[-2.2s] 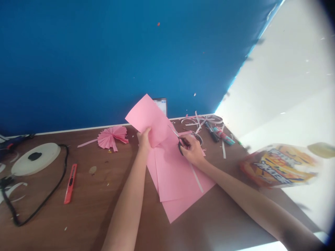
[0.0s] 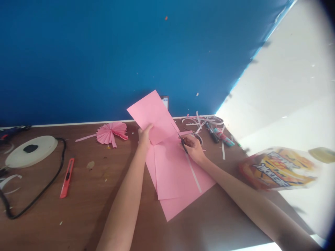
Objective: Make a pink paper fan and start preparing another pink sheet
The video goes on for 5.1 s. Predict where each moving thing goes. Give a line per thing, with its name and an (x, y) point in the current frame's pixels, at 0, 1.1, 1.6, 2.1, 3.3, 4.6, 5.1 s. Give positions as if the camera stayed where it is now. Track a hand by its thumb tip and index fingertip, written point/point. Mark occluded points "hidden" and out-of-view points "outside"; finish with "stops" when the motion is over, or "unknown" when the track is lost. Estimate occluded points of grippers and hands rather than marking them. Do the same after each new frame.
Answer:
left hand: (153, 125)/(147, 124) (151, 125)/(147, 123) (152, 125)/(147, 124) (152, 124)/(148, 123) (162, 130)/(158, 125) stops

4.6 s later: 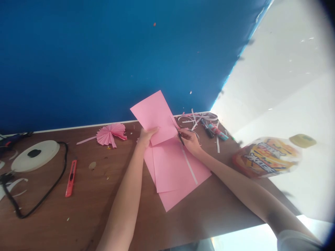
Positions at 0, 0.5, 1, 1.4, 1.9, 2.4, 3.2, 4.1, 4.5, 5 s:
plain pink paper sheet: (155, 118) (155, 118) (155, 118) (156, 118) (158, 119) (160, 121) (161, 121) (162, 123) stops
left hand: (158, 129)/(154, 122) (158, 129)/(154, 122) (158, 129)/(155, 122) (159, 129)/(155, 121) (161, 130)/(157, 122) (163, 132)/(160, 124) (163, 133)/(162, 126) (164, 134)/(162, 124) (160, 130)/(159, 125) (160, 129)/(160, 126)

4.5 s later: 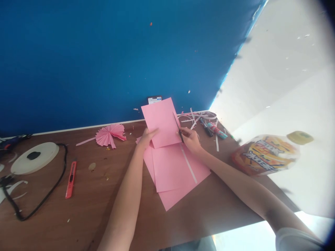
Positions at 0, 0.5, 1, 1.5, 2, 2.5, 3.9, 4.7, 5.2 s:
plain pink paper sheet: (162, 123) (162, 124) (166, 128) (166, 129) (166, 130) (166, 130) (169, 137) (163, 129) (136, 115)
black-handled scissors: (180, 131) (179, 132) (180, 130) (180, 130) (180, 130) (181, 131) (182, 130) (183, 131) (199, 116)
left hand: (159, 130)/(158, 125) (159, 129)/(159, 126) (162, 132)/(162, 128) (162, 133)/(162, 129) (162, 133)/(161, 128) (163, 134)/(163, 129) (165, 135)/(163, 127) (156, 127)/(155, 123) (127, 123)/(134, 118)
right hand: (177, 134)/(177, 131) (176, 136)/(176, 133) (177, 133)/(178, 130) (178, 132)/(178, 129) (178, 132)/(178, 129) (178, 133)/(178, 129) (178, 132)/(179, 130) (180, 130)/(180, 127) (193, 119)/(197, 114)

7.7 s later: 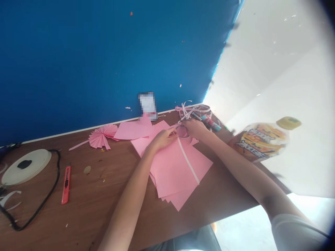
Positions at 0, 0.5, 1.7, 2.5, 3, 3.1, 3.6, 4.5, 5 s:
pink sheet with white tape edge: (174, 166) (170, 169) (173, 162) (172, 122) (175, 130) (175, 137) (164, 187) (177, 166) (178, 144)
narrow pink paper strip: hidden hidden (180, 132) (205, 108) (225, 97) (211, 90) (181, 106) (198, 136) (179, 131)
left hand: (178, 136)/(177, 137) (165, 140)/(167, 136) (162, 134)/(163, 132) (159, 134)/(158, 123) (155, 131)/(156, 124) (156, 133)/(158, 127) (167, 140)/(166, 136) (168, 140)/(166, 139) (161, 133)/(165, 128)
right hand: (190, 128)/(183, 127) (188, 119)/(180, 117) (174, 134)/(173, 130) (197, 105)/(198, 102) (205, 102)/(199, 101) (207, 101)/(199, 101) (183, 110)/(181, 119) (180, 112)/(183, 119) (176, 121)/(179, 126)

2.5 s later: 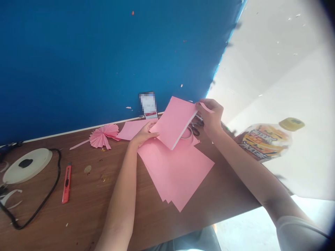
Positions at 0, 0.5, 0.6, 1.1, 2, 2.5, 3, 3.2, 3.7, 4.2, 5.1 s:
pink sheet with white tape edge: (174, 122) (174, 130) (175, 138) (164, 188) (174, 166) (179, 145) (185, 142) (186, 143) (186, 147) (186, 148) (185, 150)
narrow pink paper strip: (206, 108) (227, 98) (213, 90) (182, 106) (199, 136) (179, 131) (188, 142) (184, 126) (177, 145) (169, 137) (168, 126)
left hand: (159, 134)/(159, 122) (155, 131)/(156, 124) (156, 132)/(158, 127) (167, 140)/(167, 136) (169, 140)/(167, 139) (161, 133)/(165, 128) (166, 131)/(170, 124) (168, 132)/(171, 125) (169, 132)/(171, 125) (171, 132)/(172, 127) (171, 133)/(172, 129)
right hand: (199, 105)/(199, 102) (206, 102)/(200, 102) (208, 101)/(200, 101) (184, 110)/(182, 119) (181, 112)/(184, 119) (177, 121)/(180, 126) (175, 124)/(176, 129) (179, 115)/(179, 119) (174, 141)/(186, 141) (174, 134)/(174, 136) (173, 126)/(176, 131)

